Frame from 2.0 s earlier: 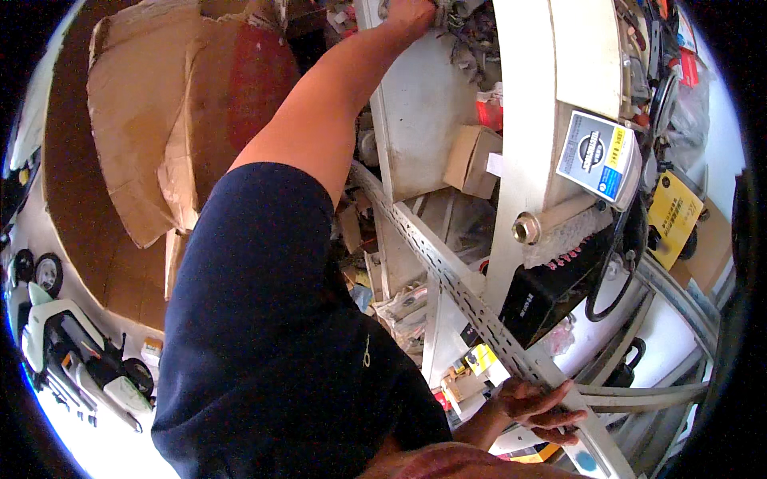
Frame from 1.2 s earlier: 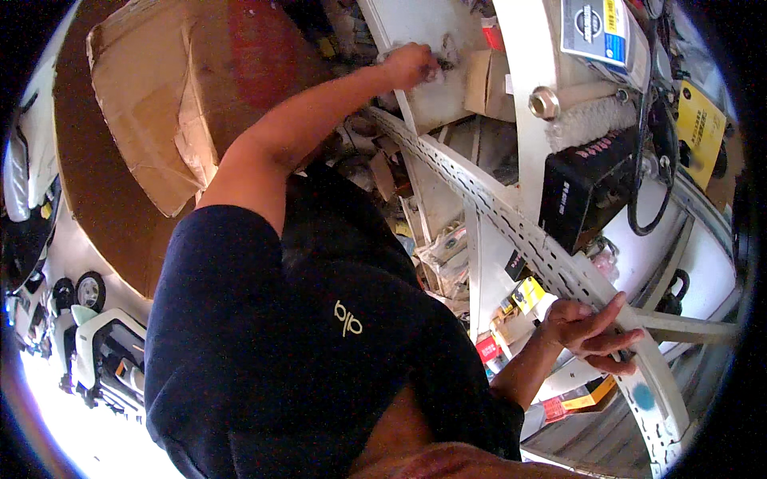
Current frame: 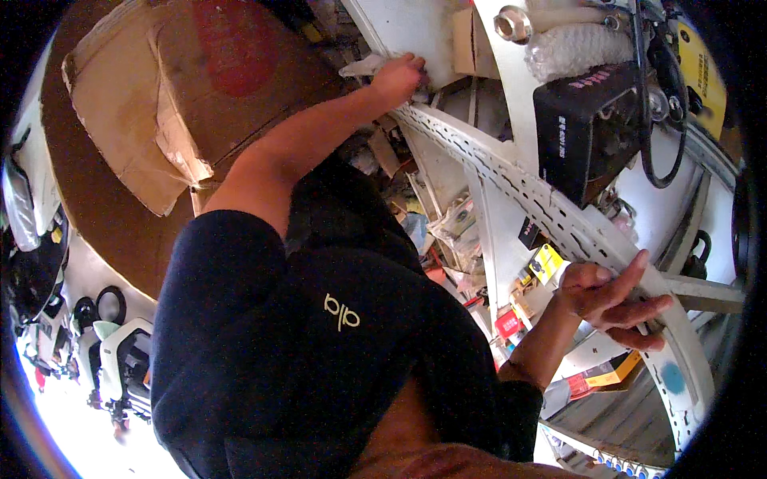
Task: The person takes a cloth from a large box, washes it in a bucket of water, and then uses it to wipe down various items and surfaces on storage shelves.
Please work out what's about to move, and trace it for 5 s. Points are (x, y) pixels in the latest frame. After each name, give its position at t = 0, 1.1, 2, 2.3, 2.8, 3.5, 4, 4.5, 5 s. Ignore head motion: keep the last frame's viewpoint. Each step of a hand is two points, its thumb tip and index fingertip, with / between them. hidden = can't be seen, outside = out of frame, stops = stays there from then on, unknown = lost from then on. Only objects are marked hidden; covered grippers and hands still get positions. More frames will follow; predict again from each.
grey cleaning cloth: (413, 86) (401, 58) (409, 47) (423, 85) (432, 88) (431, 72) (436, 57) (440, 42) (445, 28)
left hand: (418, 86)/(424, 71) (391, 57)/(393, 54) (405, 55)/(406, 47) (415, 80)/(420, 73) (421, 80)/(425, 76) (426, 68)/(429, 64) (449, 31)/(446, 27) (444, 7)/(440, 2) (440, 31)/(439, 28)
right hand: (610, 279)/(641, 247) (611, 269)/(636, 242) (614, 266)/(638, 238) (612, 265)/(633, 235) (610, 263)/(636, 234) (612, 267)/(635, 235) (608, 262)/(641, 235) (610, 239)/(638, 251) (611, 272)/(644, 241)

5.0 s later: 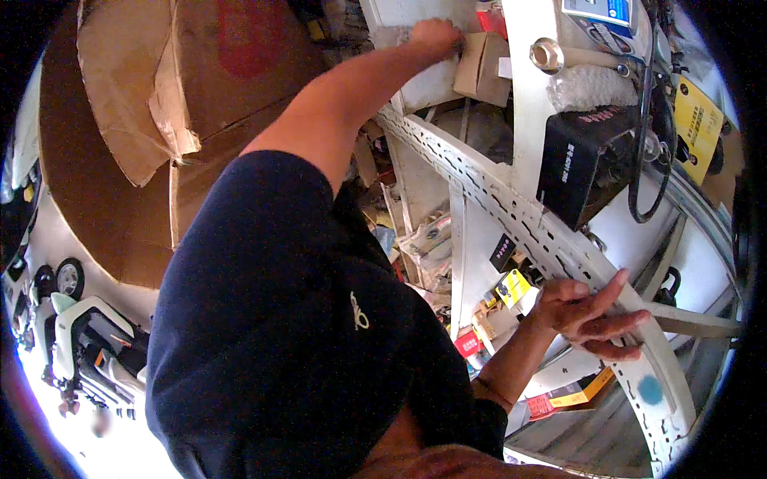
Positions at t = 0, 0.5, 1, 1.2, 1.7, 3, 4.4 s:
grey cleaning cloth: (453, 48) (416, 14) (421, 86) (450, 48) (454, 56) (444, 53) (406, 67)
left hand: (447, 50)/(447, 46) outside (424, 79)/(428, 72) (445, 39)/(449, 33) (449, 44)/(458, 39) (449, 46)/(443, 41) (391, 58)/(401, 46)
right hand: (592, 295)/(625, 269) (594, 289)/(622, 265) (594, 294)/(622, 267) (590, 288)/(619, 267) (590, 278)/(624, 269) (587, 281)/(620, 272) (584, 284)/(610, 262)

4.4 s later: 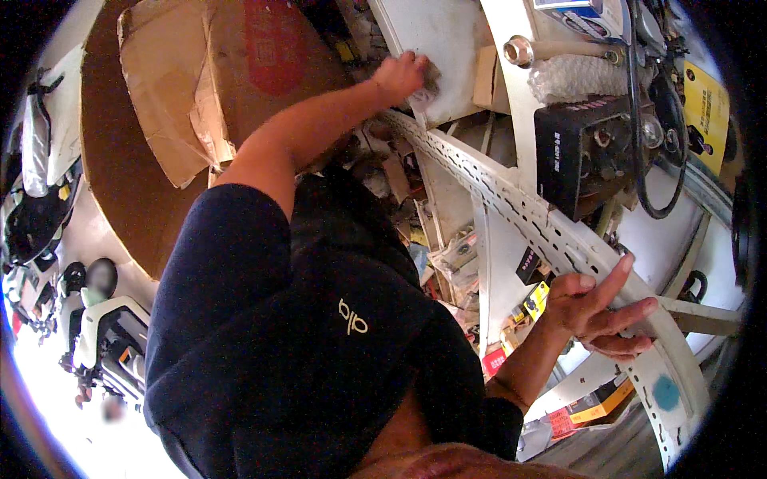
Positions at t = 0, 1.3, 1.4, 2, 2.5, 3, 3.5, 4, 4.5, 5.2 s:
grey cleaning cloth: (427, 84) (449, 30) (442, 23) (464, 38) (461, 112) (452, 119) (459, 100) (466, 81) (473, 62) (471, 98)
small brown cardboard box: (490, 80) (490, 80) (490, 80) (490, 80) (490, 80) (490, 80) (486, 76) (498, 60) (490, 71) (490, 71)
left hand: (412, 76)/(420, 64) (433, 38)/(442, 28) (440, 21)/(441, 16) (464, 40)/(474, 25) (449, 116)/(452, 112) (444, 119)/(450, 112) (487, 121)/(480, 117) (506, 102)/(501, 102) (466, 50)/(463, 47) (463, 96)/(473, 86)
right hand: (595, 281)/(622, 258) (593, 277)/(625, 266) (592, 277)/(625, 266) (589, 272)/(630, 262) (594, 279)/(628, 255) (586, 275)/(631, 253) (579, 260)/(625, 248) (594, 252)/(627, 259) (600, 253)/(628, 263) (590, 263)/(631, 239)

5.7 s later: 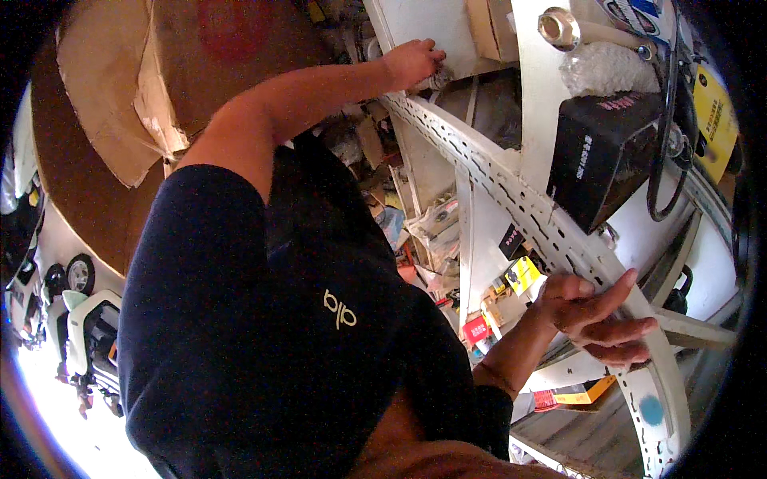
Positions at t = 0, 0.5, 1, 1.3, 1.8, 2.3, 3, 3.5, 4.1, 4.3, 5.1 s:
grey cleaning cloth: (435, 78) (425, 85) (457, 80) (445, 65) (446, 136) (471, 145) (461, 143) (423, 178) (426, 156) (414, 141) (409, 95)
left hand: (426, 70)/(436, 64) (412, 86)/(413, 79) (443, 75)/(450, 70) (441, 62)/(453, 48) (448, 104)/(452, 99) (469, 124)/(470, 118) (456, 138)/(464, 128) (407, 154)/(442, 161) (419, 113)/(444, 139) (414, 84)/(440, 113) (383, 29)/(431, 30)
right hand: (594, 289)/(633, 266) (597, 285)/(634, 263) (592, 282)/(632, 257) (593, 283)/(630, 259) (596, 284)/(630, 260) (597, 282)/(629, 259) (602, 271)/(628, 246) (481, 231)/(504, 200) (357, 322)/(388, 304) (328, 324)/(346, 301) (269, 318)/(249, 293)

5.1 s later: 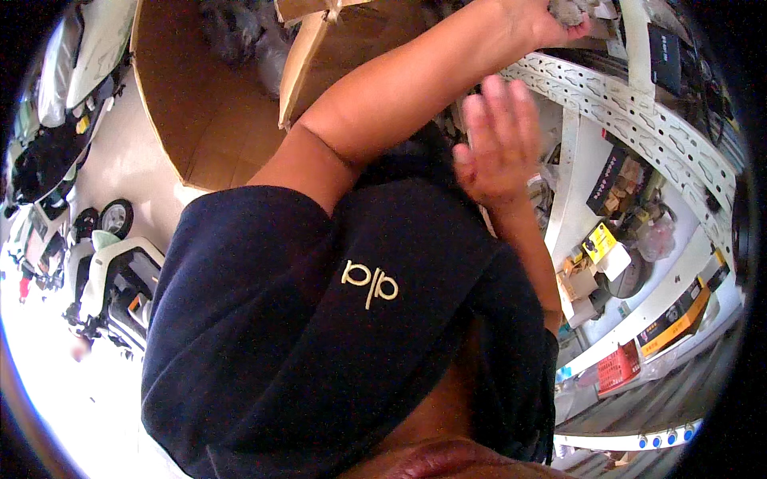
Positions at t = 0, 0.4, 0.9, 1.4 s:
grey cleaning cloth: (568, 11) (515, 9) (555, 110) (652, 116)
left hand: outside outside (555, 94)/(565, 100) (541, 93)/(548, 102)
right hand: (457, 145)/(456, 97) (550, 82)/(595, 61) (561, 120)/(587, 97) (633, 113)/(649, 99)

